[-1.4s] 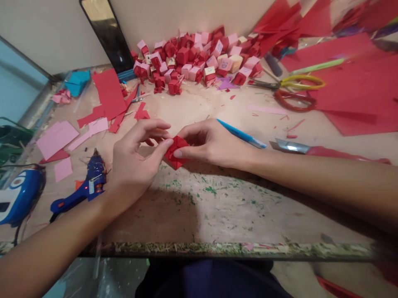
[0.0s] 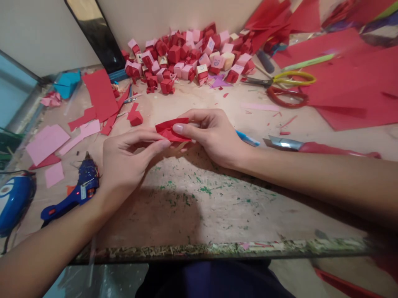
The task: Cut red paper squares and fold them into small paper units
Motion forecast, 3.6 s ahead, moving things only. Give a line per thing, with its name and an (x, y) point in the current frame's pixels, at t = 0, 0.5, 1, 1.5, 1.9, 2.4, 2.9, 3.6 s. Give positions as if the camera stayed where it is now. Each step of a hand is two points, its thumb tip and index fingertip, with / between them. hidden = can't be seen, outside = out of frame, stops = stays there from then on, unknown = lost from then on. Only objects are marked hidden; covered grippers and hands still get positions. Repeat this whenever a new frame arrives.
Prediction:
small folded red paper: (172, 130) (165, 123) (165, 128) (166, 130) (168, 134) stops
left hand: (168, 140)/(169, 142) (161, 132)/(157, 133) (164, 131)/(153, 125) (162, 131)/(159, 134) (167, 136)/(166, 140) (169, 139)/(165, 148) (171, 138)/(169, 146) (168, 138)/(165, 151)
right hand: (168, 125)/(171, 129) (166, 139)/(160, 122) (165, 136)/(166, 129) (164, 136)/(165, 137) (162, 138)/(168, 144) (161, 143)/(169, 149) (161, 139)/(169, 147) (159, 145)/(168, 149)

